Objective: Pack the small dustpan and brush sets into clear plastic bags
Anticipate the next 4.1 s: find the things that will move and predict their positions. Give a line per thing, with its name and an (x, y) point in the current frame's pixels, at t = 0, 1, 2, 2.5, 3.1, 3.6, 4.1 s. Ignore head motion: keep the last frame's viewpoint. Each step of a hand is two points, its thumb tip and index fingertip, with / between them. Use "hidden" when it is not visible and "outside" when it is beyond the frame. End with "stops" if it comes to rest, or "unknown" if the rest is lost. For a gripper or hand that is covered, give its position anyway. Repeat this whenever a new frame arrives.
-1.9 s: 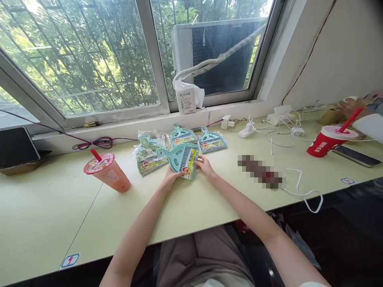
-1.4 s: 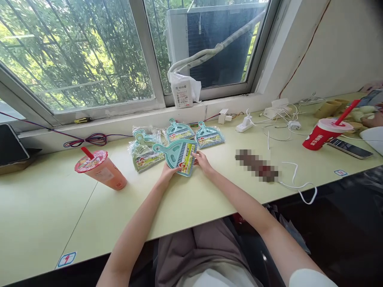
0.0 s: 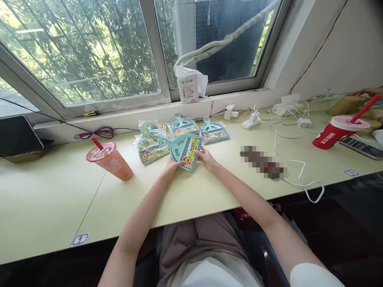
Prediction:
teal dustpan and brush set with label: (185, 150) (189, 148) (191, 149) (193, 147) (190, 152) (193, 150) (189, 150)
clear plastic bag: (156, 134) (156, 134) (157, 137) (159, 141) (161, 142) (160, 141) (161, 137)
left hand: (187, 162)/(183, 153) (171, 154)/(168, 145) (167, 156)/(170, 147) (177, 157)/(179, 150) (162, 156)/(169, 152) (162, 154)/(168, 150) (165, 153)/(171, 151)
right hand: (194, 151)/(194, 148) (197, 151)/(198, 148) (198, 152)/(200, 148) (201, 149)/(202, 146) (198, 153)/(199, 149) stops

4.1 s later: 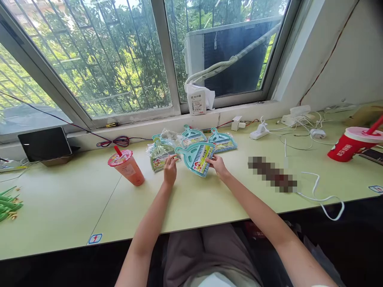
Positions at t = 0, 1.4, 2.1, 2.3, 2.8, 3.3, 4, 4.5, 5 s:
teal dustpan and brush set with label: (197, 158) (200, 153) (196, 155) (198, 156) (194, 154) stops
clear plastic bag: (172, 146) (196, 149) (196, 153) (197, 155) (194, 154) (197, 153) (197, 153) (197, 151) (195, 153)
left hand: (174, 161)/(180, 159) (197, 162)/(198, 160) (197, 166)/(191, 158) (198, 166)/(193, 158) (194, 165)/(190, 157) (201, 170)/(202, 163) (196, 163)/(193, 159) (197, 161)/(196, 159) (192, 158)/(191, 157)
right hand: (204, 159)/(206, 156) (206, 159)/(209, 157) (210, 156)/(206, 158) (211, 156)/(207, 158) (202, 160)/(203, 156) (204, 159)/(206, 156) (205, 159)/(207, 155) (202, 157)/(206, 154) (200, 159)/(204, 155)

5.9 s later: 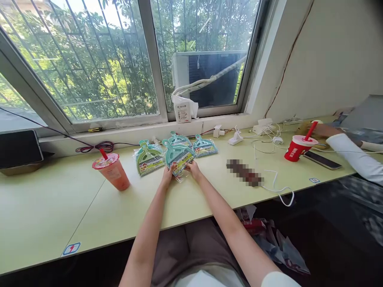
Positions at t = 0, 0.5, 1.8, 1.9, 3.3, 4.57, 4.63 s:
left hand: (176, 163)/(175, 163) (178, 166)/(176, 165) (177, 165)/(173, 163) (176, 165)/(172, 164) (176, 171)/(175, 171) (178, 174)/(176, 170) (178, 174)/(176, 170)
right hand: (184, 163)/(186, 161) (182, 164)/(185, 161) (182, 162)/(184, 161) (182, 162)/(183, 162) (191, 159)/(191, 160) unknown

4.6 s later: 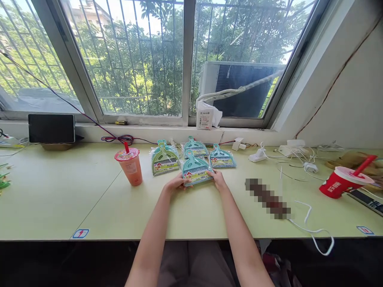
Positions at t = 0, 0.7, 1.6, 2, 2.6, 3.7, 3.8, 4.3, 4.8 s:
teal dustpan and brush set with label: (196, 169) (199, 166) (196, 165) (195, 164) (197, 164) (201, 145) (201, 144) (202, 143) (200, 150)
clear plastic bag: (196, 170) (199, 167) (196, 166) (195, 165) (197, 165) (201, 146) (201, 144) (202, 143) (200, 150)
left hand: (194, 181)/(191, 177) (195, 173)/(183, 162) (195, 175)/(187, 168) (189, 169)/(186, 167) (187, 169)/(185, 170) unknown
right hand: (206, 171)/(207, 168) (210, 170)/(211, 169) (202, 173)/(207, 171) (202, 172)/(206, 169) (208, 167)/(208, 168) (218, 166)/(216, 165) (213, 166)/(210, 165) (207, 168)/(203, 168) (206, 169)/(202, 169)

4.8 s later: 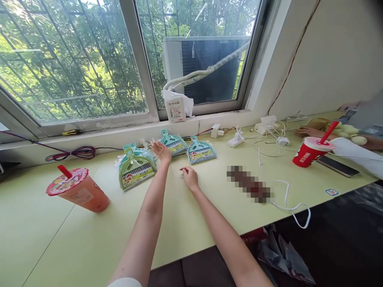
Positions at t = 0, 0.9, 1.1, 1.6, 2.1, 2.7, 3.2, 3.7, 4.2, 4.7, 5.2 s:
small teal dustpan: (200, 150) (200, 150) (205, 153) (205, 152) (208, 140) (150, 169) (156, 170) (164, 171) (168, 169) (171, 172) (176, 176)
small teal hand brush: (200, 147) (200, 147) (204, 151) (204, 150) (207, 138) (149, 167) (155, 168) (162, 169) (167, 168) (170, 171) (174, 174)
clear plastic bag: (201, 151) (201, 151) (206, 154) (206, 153) (208, 140) (151, 170) (157, 171) (164, 173) (160, 171) (148, 173) (146, 173)
yellow printed label card: (202, 155) (202, 155) (209, 157) (210, 154) (191, 160) (157, 170) (162, 174) (169, 176) (176, 174) (179, 176) (183, 180)
right hand: (184, 170)/(179, 171) (194, 164)/(193, 157) (201, 166)/(198, 161) (201, 161)/(202, 158) (221, 150)/(218, 147) (163, 187)/(157, 183) (173, 175)/(173, 176) (173, 175)/(176, 172) (178, 172)/(182, 167) (180, 173)/(182, 166) (183, 176)/(184, 169)

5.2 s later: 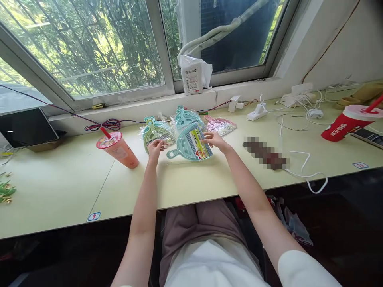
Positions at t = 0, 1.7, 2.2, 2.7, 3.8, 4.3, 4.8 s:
small teal dustpan: (192, 143) (176, 136) (184, 144) hidden (188, 161) (186, 152) (186, 156)
small teal hand brush: (191, 143) (177, 136) (189, 140) (212, 142) (216, 155) (215, 153) (193, 150)
clear plastic bag: (166, 140) (159, 147) (165, 145) hidden (169, 145) stops
yellow printed label card: (200, 143) (216, 138) (221, 147) (221, 147) hidden hidden hidden
left hand: (164, 140)/(165, 143) (170, 142)/(169, 142) (183, 149)/(181, 143) unknown
right hand: (200, 142)/(200, 136) (221, 132)/(221, 132) (185, 146)/(186, 141) (211, 129)/(210, 135) (216, 144)/(216, 142) (213, 142)/(212, 140) (198, 136)/(198, 135)

